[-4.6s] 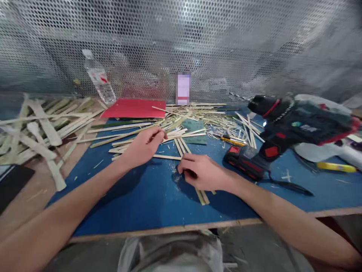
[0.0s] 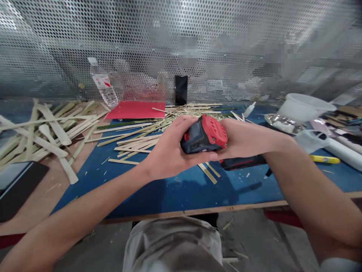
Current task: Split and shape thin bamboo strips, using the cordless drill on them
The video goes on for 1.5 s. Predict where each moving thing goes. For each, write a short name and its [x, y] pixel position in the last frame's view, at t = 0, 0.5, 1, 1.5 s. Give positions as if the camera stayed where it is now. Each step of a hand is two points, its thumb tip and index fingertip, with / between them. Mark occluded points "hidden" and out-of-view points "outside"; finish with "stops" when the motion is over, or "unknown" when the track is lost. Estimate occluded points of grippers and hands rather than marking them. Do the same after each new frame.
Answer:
red and black cordless drill: [208, 138] [199, 136] [202, 126] [196, 131]
left hand: [219, 158]/[208, 128] [213, 157]/[201, 125] [201, 135]/[193, 122] [197, 140]/[194, 128]
right hand: [206, 157]/[213, 147] [205, 148]/[202, 132] [205, 131]/[204, 112] [199, 138]/[199, 116]

